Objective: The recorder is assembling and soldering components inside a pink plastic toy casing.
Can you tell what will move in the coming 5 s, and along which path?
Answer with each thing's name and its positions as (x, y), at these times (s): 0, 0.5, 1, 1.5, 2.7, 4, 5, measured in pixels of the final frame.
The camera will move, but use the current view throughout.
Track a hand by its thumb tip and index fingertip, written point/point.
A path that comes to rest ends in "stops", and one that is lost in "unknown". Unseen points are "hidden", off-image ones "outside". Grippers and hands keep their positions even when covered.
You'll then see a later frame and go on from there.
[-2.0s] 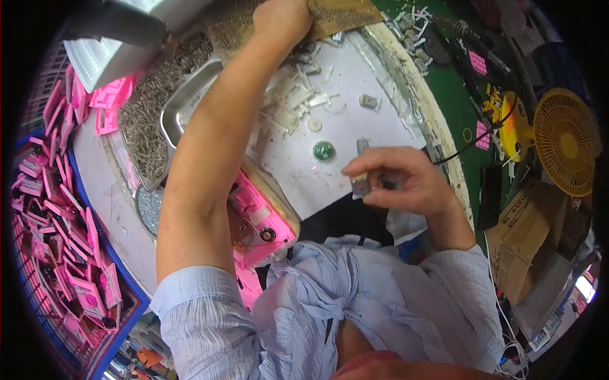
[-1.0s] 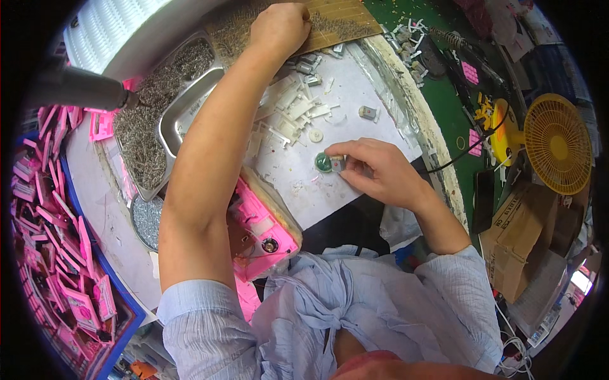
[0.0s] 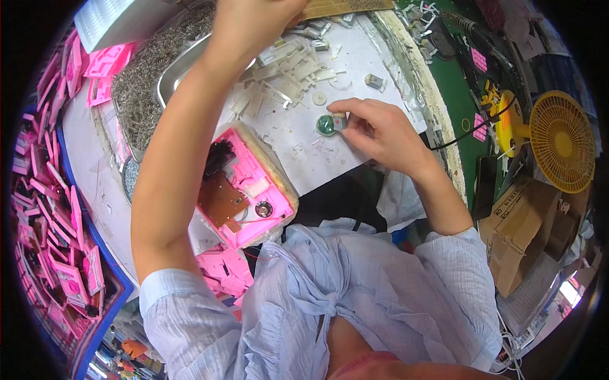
small grey metal motor: (339, 122) (333, 116) (338, 114) (307, 129) (386, 110) (261, 190) (254, 219)
left hand: outside (222, 174)/(233, 161) (229, 192)/(236, 179) (296, 211)/(295, 191) outside (265, 204)/(247, 191) (256, 220)/(244, 218)
right hand: (351, 131)/(334, 111) (346, 120)/(329, 107) (350, 125)/(329, 100) (316, 148)/(298, 108) (382, 129)/(378, 88) (273, 204)/(250, 174) (276, 225)/(258, 222)

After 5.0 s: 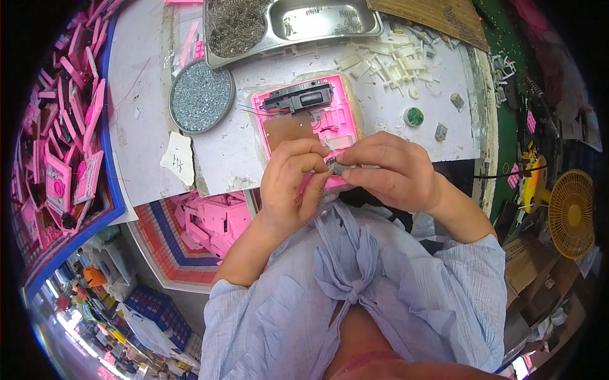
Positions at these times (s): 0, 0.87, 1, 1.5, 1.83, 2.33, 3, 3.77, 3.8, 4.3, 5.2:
small grey metal motor: (338, 167) (338, 117) (338, 116) hidden hidden hidden hidden (336, 117) stops
black-handled soldering iron: (536, 104) (536, 104) (536, 104) (536, 104) (536, 104) (536, 104) (536, 104) (544, 111) (545, 112) (438, 150) (398, 155)
left hand: (327, 173)/(322, 164) (289, 150)/(285, 145) (284, 148)/(279, 144) (280, 146)/(277, 143) (284, 139)/(279, 131) (291, 145)/(285, 138) (317, 120)/(320, 109) (329, 128)/(327, 121) stops
right hand: (354, 183)/(347, 171) (346, 123)/(342, 107) (348, 121)/(344, 108) (296, 132)/(288, 123) (313, 137)/(310, 128) (301, 121)/(289, 113) (335, 117)/(344, 109) (546, 116)/(543, 114) (548, 116)/(545, 115) (443, 168)/(445, 149) (396, 173)/(401, 152)

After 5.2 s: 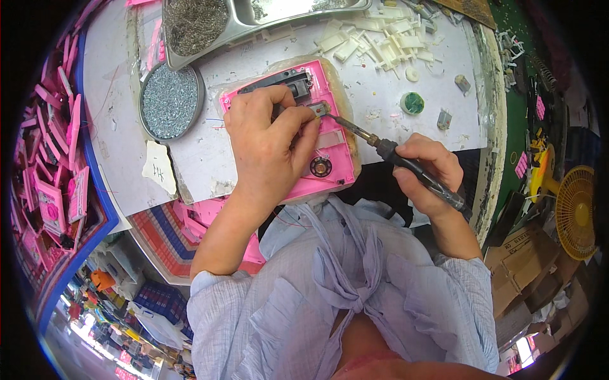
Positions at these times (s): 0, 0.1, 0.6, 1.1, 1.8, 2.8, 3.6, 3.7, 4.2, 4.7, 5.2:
black-handled soldering iron: (394, 155) (398, 157) (409, 153) (409, 148) (391, 144) (407, 143) (399, 132) (390, 132) (381, 124) (254, 87) (299, 105)
left hand: (309, 124)/(306, 116) (311, 123)/(307, 116) (305, 123)/(301, 115) (308, 113)/(313, 105) (307, 116)/(311, 106) (307, 117)/(312, 107) (247, 142)/(243, 130) (248, 134)/(242, 123) (246, 127)/(237, 120) (261, 115)/(263, 106) (273, 119)/(267, 114)
right hand: (392, 171)/(398, 148) (395, 173)/(401, 149) (407, 169)/(412, 145) (405, 164)/(411, 141) (387, 160)/(395, 137) (403, 159)/(410, 138) (400, 151)/(407, 124) (394, 151)/(401, 124) (387, 146)/(392, 113) (274, 108)/(245, 60) (311, 130)/(295, 91)

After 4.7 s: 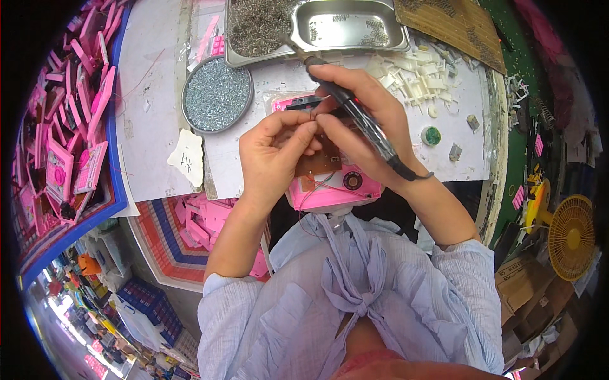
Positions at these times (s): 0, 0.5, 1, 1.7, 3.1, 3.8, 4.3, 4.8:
black-handled soldering iron: (343, 97) (364, 119) (397, 161) (388, 159) (392, 157) (391, 152) (398, 157) (419, 160)
left hand: (309, 125)/(311, 118) (316, 131)/(312, 126) (318, 132)/(313, 129) (317, 133)/(311, 130) (318, 130)/(311, 129) (320, 128)/(312, 128) (321, 126)/(313, 129) (318, 141)/(309, 129)
right hand: (327, 120)/(317, 74) (350, 146)/(348, 110) (393, 170)/(395, 149) (384, 167)/(380, 152) (390, 159)/(382, 148) (385, 157)/(382, 142) (393, 163)/(393, 147) (415, 166)/(420, 148)

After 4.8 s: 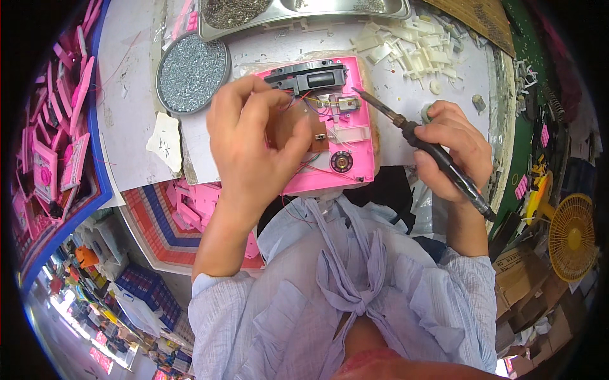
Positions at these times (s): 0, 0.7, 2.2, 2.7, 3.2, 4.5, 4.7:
black-handled soldering iron: (421, 142) (416, 136) (384, 133) (388, 135) (403, 140) (432, 122) (368, 96)
left hand: (302, 118)/(290, 104) (306, 107)/(307, 101) (307, 108)/(302, 109) (307, 107)/(302, 108) (305, 106)/(301, 106) (333, 131)/(333, 123) (332, 127)/(333, 119)
right hand: (415, 147)/(422, 127) (411, 144)/(419, 122) (375, 138)/(377, 117) (380, 139)/(381, 119) (397, 148)/(402, 129) (413, 147)/(421, 115) (350, 127)/(349, 77)

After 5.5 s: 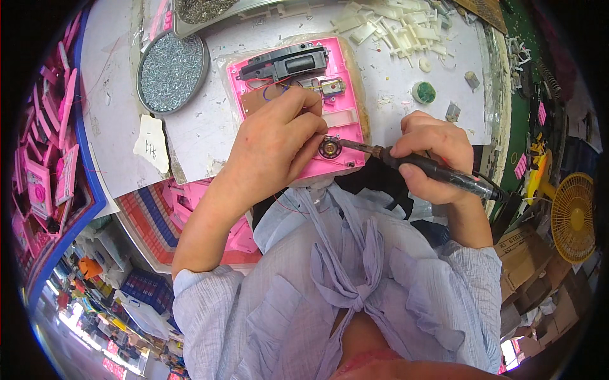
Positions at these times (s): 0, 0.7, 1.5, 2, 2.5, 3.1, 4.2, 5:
black-handled soldering iron: (407, 161) (404, 159) (412, 159) (411, 158) (447, 169) (577, 160) (556, 103) (556, 103)
left hand: (317, 138)/(316, 129) (317, 139)/(317, 130) (314, 147)/(321, 135) (318, 149)/(322, 137) (313, 149)/(324, 134) (314, 155)/(322, 142) (302, 121)/(305, 105) (322, 91)/(321, 83)
right hand: (401, 166)/(396, 151) (398, 166)/(396, 148) (401, 168)/(399, 150) (400, 164)/(393, 145) (430, 166)/(431, 145) (566, 146)/(567, 140) (334, 86)/(355, 80) (347, 83)/(363, 84)

